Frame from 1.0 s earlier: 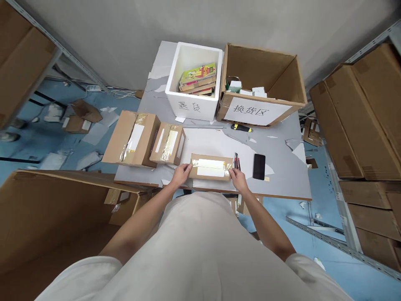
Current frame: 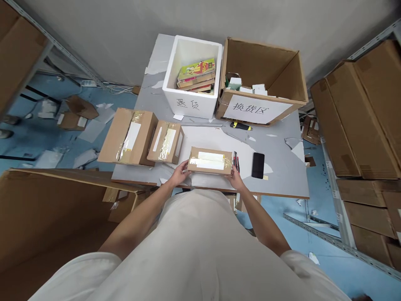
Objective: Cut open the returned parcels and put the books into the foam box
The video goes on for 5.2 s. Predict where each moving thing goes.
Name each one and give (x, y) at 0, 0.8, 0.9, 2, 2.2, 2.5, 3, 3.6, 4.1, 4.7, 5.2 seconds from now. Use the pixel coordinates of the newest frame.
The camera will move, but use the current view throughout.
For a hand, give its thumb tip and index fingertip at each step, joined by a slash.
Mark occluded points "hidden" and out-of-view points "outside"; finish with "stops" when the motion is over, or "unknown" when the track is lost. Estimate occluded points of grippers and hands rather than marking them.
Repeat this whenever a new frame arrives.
red and black utility knife: (236, 162) (236, 162) (236, 162) (236, 162) (235, 164) (236, 147) (202, 160) (210, 163) (242, 172) (242, 170) (241, 168)
left hand: (193, 172)/(191, 160) (187, 165)/(189, 164) (188, 170)/(189, 167) (193, 166)/(186, 158) (197, 170)/(199, 166) (201, 172)/(204, 169) (199, 173)/(204, 172) (199, 174)/(204, 173) (200, 174)/(204, 173) (207, 172)/(205, 164) (209, 173)/(207, 149)

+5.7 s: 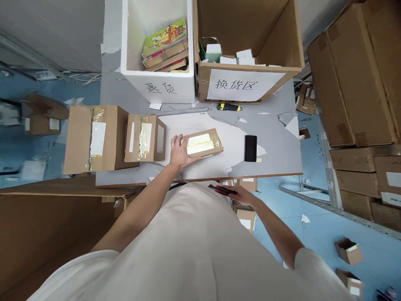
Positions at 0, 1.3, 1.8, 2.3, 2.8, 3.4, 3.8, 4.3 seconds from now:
long taped cardboard parcel with white labels: (202, 145) (202, 146) (202, 146) (196, 149) (198, 149) (198, 147) (197, 147) (197, 151)
red and black utility knife: (223, 191) (225, 132) (223, 169) (226, 136) (229, 157) (232, 157) (232, 166) (234, 153)
left hand: (200, 161)/(189, 138) (194, 164)/(189, 158) (198, 130)/(199, 123) (181, 154)/(174, 152) (198, 161)/(192, 139) unknown
right hand: (230, 192)/(226, 181) (223, 137)/(225, 134) (224, 169)/(224, 167) (225, 139)/(226, 135) (229, 164)/(231, 152) (236, 167)/(231, 154) (237, 174)/(232, 162) (225, 164)/(230, 152)

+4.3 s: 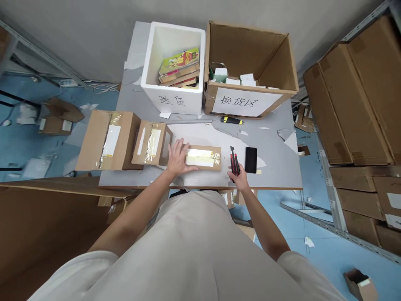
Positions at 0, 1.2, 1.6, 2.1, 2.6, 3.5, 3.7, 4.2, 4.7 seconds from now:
red and black utility knife: (234, 161) (223, 168) (230, 156) (229, 149) (195, 160) (208, 160) (235, 163) (242, 171) (237, 175)
left hand: (197, 168)/(187, 144) (183, 176)/(182, 166) (180, 165)/(182, 165) (188, 167)/(180, 155) (189, 173)/(196, 169) (188, 172)/(196, 167) (188, 171)/(196, 167) (188, 172)/(196, 167) (200, 177)/(202, 149)
right hand: (226, 172)/(231, 161) (216, 178)/(222, 173) (222, 164)/(228, 163) (224, 158)/(228, 151) (206, 165)/(191, 160) (223, 163)/(206, 159) (249, 168)/(230, 161) (257, 181)/(244, 170) (237, 183)/(238, 170)

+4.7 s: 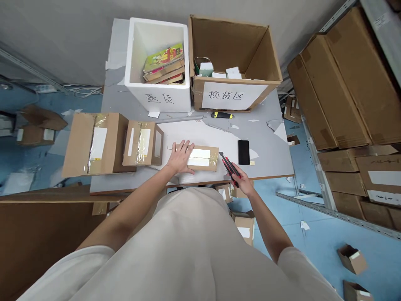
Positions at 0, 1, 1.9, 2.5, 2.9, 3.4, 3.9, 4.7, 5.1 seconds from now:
long taped cardboard parcel with white labels: (197, 158) (196, 146) (195, 147) (193, 151) (194, 150) (194, 149) (193, 150) (193, 147) (192, 150)
red and black utility knife: (230, 167) (223, 158) (214, 151) (220, 140) (224, 145) (224, 155) (224, 156) (224, 155) (217, 166)
left hand: (194, 173)/(194, 144) (201, 158)/(185, 137) (182, 143)/(177, 135) (178, 158)/(171, 155) (182, 159)/(184, 142) (193, 165)/(188, 140) (194, 163)/(188, 141) (190, 159)/(189, 148) (186, 169)/(190, 157)
right hand: (231, 174)/(231, 162) (223, 160)/(223, 158) (216, 156)/(217, 155) (221, 144)/(222, 143) (226, 154)/(226, 151) (226, 161)/(226, 152) (229, 163)/(226, 153) (223, 165)/(226, 156) (210, 149)/(212, 134)

